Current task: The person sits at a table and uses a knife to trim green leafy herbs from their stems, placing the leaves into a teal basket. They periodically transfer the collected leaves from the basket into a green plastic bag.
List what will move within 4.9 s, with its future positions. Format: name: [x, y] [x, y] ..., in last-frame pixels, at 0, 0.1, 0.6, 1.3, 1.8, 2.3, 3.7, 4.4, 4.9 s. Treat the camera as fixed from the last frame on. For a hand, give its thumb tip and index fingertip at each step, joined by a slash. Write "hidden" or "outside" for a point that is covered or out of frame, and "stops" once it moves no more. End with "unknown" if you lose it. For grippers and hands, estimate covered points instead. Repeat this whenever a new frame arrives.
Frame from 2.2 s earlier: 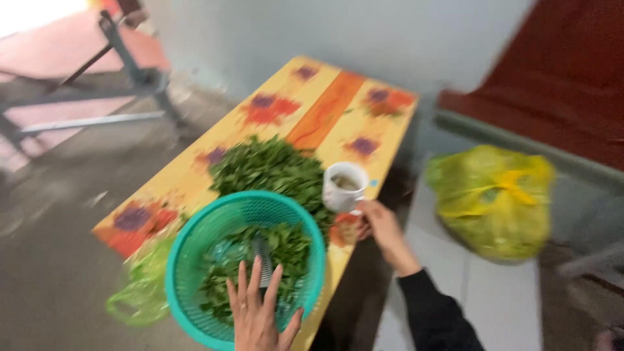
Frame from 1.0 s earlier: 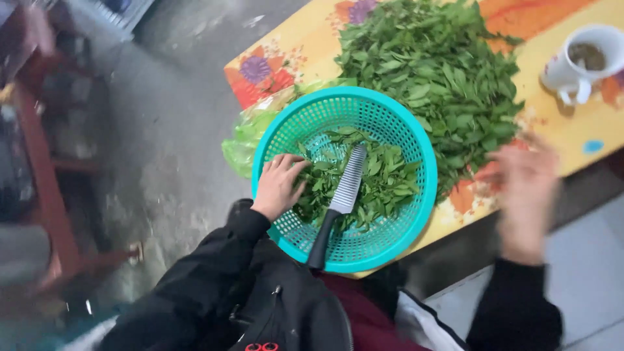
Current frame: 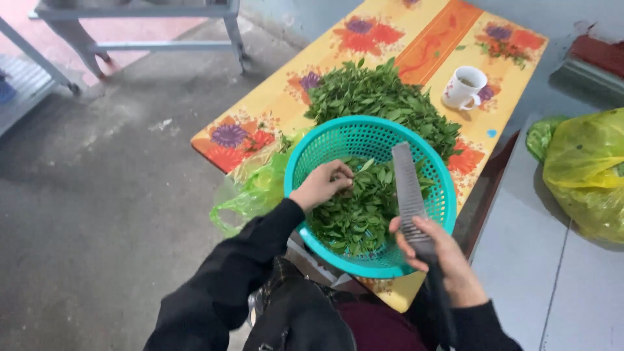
ridged knife with black handle: [421, 239] [414, 248] [408, 231] [425, 204] [425, 197] [403, 217] [421, 213] [391, 212] [398, 219]
leafy herb sprig: hidden hidden hidden hidden hidden hidden hidden [369, 176] [379, 161]
left hand: [350, 183]/[351, 177] [353, 184]/[354, 179] [376, 195]/[364, 181] [343, 185]/[346, 192] [351, 156]/[350, 154] [360, 178]/[358, 177] [314, 171]/[318, 173] [359, 178]/[357, 154] [368, 168]/[358, 138]
right hand: [416, 211]/[388, 215] [416, 213]/[382, 237] [405, 195]/[386, 207] [433, 175]/[395, 176] [425, 178]/[398, 187] [391, 190]/[374, 181] [411, 184]/[402, 199] [384, 191]/[365, 177] [388, 196]/[372, 189]

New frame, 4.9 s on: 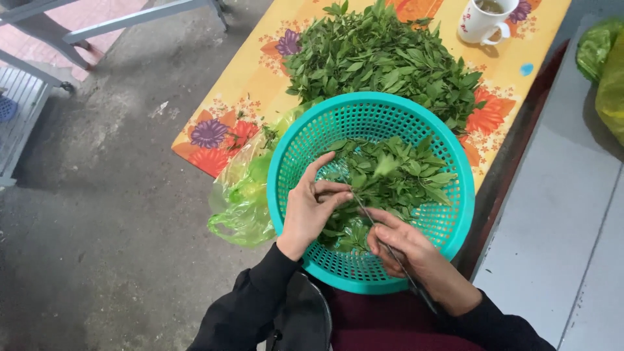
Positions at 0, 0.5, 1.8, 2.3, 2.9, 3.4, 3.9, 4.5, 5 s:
ridged knife with black handle: [392, 252] [404, 258] [392, 262] [420, 218] [414, 249] [404, 262] [424, 226] [457, 239] [439, 239]
leafy herb sprig: [363, 183] [370, 211] [342, 206] hidden hidden hidden hidden hidden hidden
leafy herb sprig: hidden hidden hidden [313, 146] [348, 147] [371, 186] [333, 185] hidden hidden
left hand: [350, 195]/[334, 154] [358, 212]/[321, 150] [336, 212]/[336, 209] [309, 133]/[309, 115] [331, 139]/[331, 134] [353, 200]/[357, 195] [323, 182]/[327, 174] [358, 217]/[359, 220] [337, 178]/[333, 168]
right hand: [377, 229]/[360, 211] [383, 213]/[380, 203] [367, 229]/[353, 192] [414, 185]/[389, 190] [402, 226]/[380, 200] [384, 228]/[373, 193] [413, 183]/[407, 208] [455, 187]/[445, 223] [435, 204]/[411, 200]

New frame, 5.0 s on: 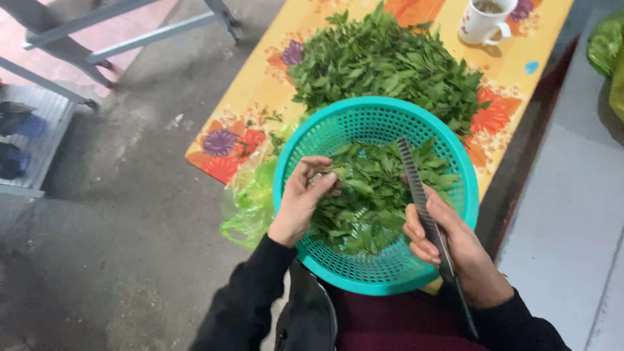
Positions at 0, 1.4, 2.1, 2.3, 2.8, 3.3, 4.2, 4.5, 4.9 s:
ridged knife with black handle: [434, 234] [433, 221] [432, 231] [409, 249] [382, 238] [410, 221] [430, 238] [405, 244] [382, 244]
leafy herb sprig: hidden hidden [334, 180] [359, 177] [361, 203] hidden hidden hidden hidden
leafy herb sprig: hidden hidden hidden hidden hidden hidden hidden [340, 177] [354, 175]
left hand: [336, 179]/[333, 170] [273, 133]/[264, 135] [326, 191]/[324, 184] [347, 192]/[332, 186] [351, 200]/[331, 199] [335, 172]/[324, 167] [318, 193]/[319, 196] [322, 178]/[322, 179] [334, 187]/[333, 181]
right hand: [428, 200]/[406, 197] [422, 167]/[410, 197] [422, 182]/[409, 216] [386, 216]/[369, 198] [366, 222]/[369, 221] [393, 185]/[394, 207] [417, 186]/[407, 219] [386, 218]/[365, 200] [366, 236]/[359, 195]

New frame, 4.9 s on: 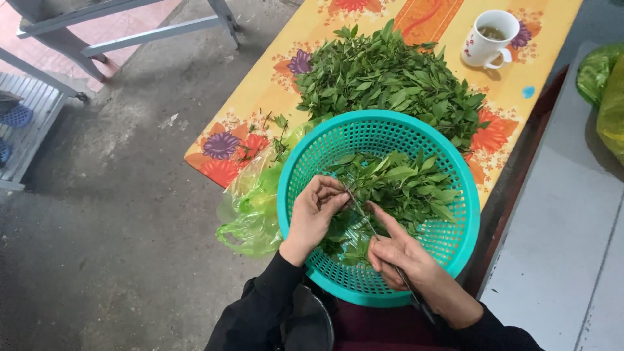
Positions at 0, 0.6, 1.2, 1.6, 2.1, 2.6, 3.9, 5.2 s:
ridged knife with black handle: [390, 255] [396, 256] [398, 255] [397, 254] [405, 247] [399, 252] [395, 258] [396, 263]
leafy herb sprig: [365, 185] [375, 186] [377, 189] [377, 190] [377, 196] [378, 188] [375, 202] [369, 210]
left hand: [344, 196]/[343, 190] [351, 202]/[348, 202] [356, 205]/[357, 198] [357, 207]/[358, 201] [356, 207]/[359, 201] [348, 200]/[355, 194] [348, 208]/[350, 208] [343, 210]/[355, 209]
right hand: [375, 246]/[367, 206] [377, 238]/[374, 198] [382, 238]/[377, 197] [379, 238]/[373, 198] [384, 233]/[393, 181] [378, 239]/[379, 194] [371, 254]/[374, 255] [376, 258]/[386, 272]

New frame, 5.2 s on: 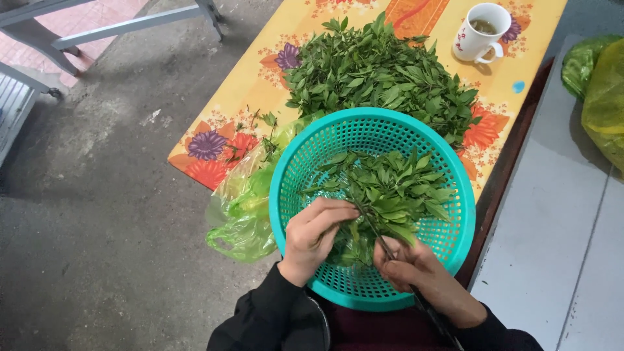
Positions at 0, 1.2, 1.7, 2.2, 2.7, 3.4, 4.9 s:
ridged knife with black handle: [398, 267] [389, 243] [427, 239] [430, 246] [433, 254] [391, 248] [386, 256]
leafy herb sprig: [371, 214] [368, 220] [324, 206] [274, 126] hidden hidden hidden
leafy herb sprig: hidden hidden hidden hidden [335, 183] [371, 193] [353, 197]
left hand: [343, 215]/[355, 214] [354, 218]/[356, 218] [315, 205]/[308, 203] [284, 159]/[285, 146] [323, 188]/[326, 179] [360, 212]/[345, 209] [339, 200]/[338, 202]
right hand: [378, 263]/[388, 276] [380, 238]/[383, 211] [418, 202]/[404, 231] [418, 214]/[395, 196] [419, 226]/[399, 203] [379, 242]/[383, 198] [370, 249]/[354, 215]

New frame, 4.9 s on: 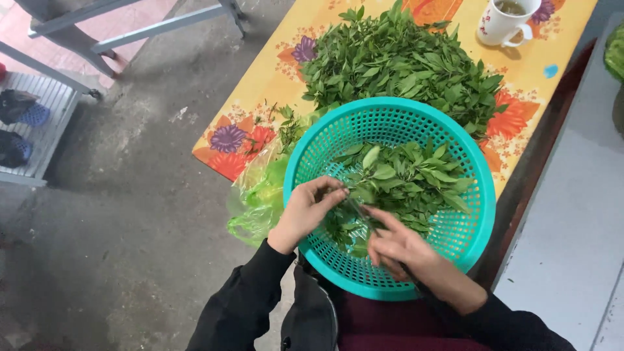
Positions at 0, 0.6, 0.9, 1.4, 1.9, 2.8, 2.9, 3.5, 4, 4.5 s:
ridged knife with black handle: [390, 249] [408, 247] [422, 237] [435, 240] [385, 240] [432, 235] [431, 236] [437, 244] [429, 241] [397, 248]
leafy herb sprig: [359, 189] [365, 223] [294, 134] hidden hidden hidden hidden hidden hidden hidden
left hand: [344, 192]/[345, 195] [359, 226]/[360, 227] [290, 146]/[291, 138] [328, 192]/[332, 196] [353, 195]/[356, 195] [297, 161]/[299, 150] [325, 173]/[326, 171] [336, 195]/[346, 190] [339, 200]/[346, 200] [361, 199]/[359, 200]
right hand: [373, 240]/[360, 207] [383, 210]/[380, 205] [410, 200]/[393, 226] [424, 210]/[403, 197] [374, 238]/[369, 195] [418, 194]/[401, 220] [420, 196]/[403, 222] [424, 209]/[404, 193] [415, 213]/[396, 193] [381, 230]/[372, 201]

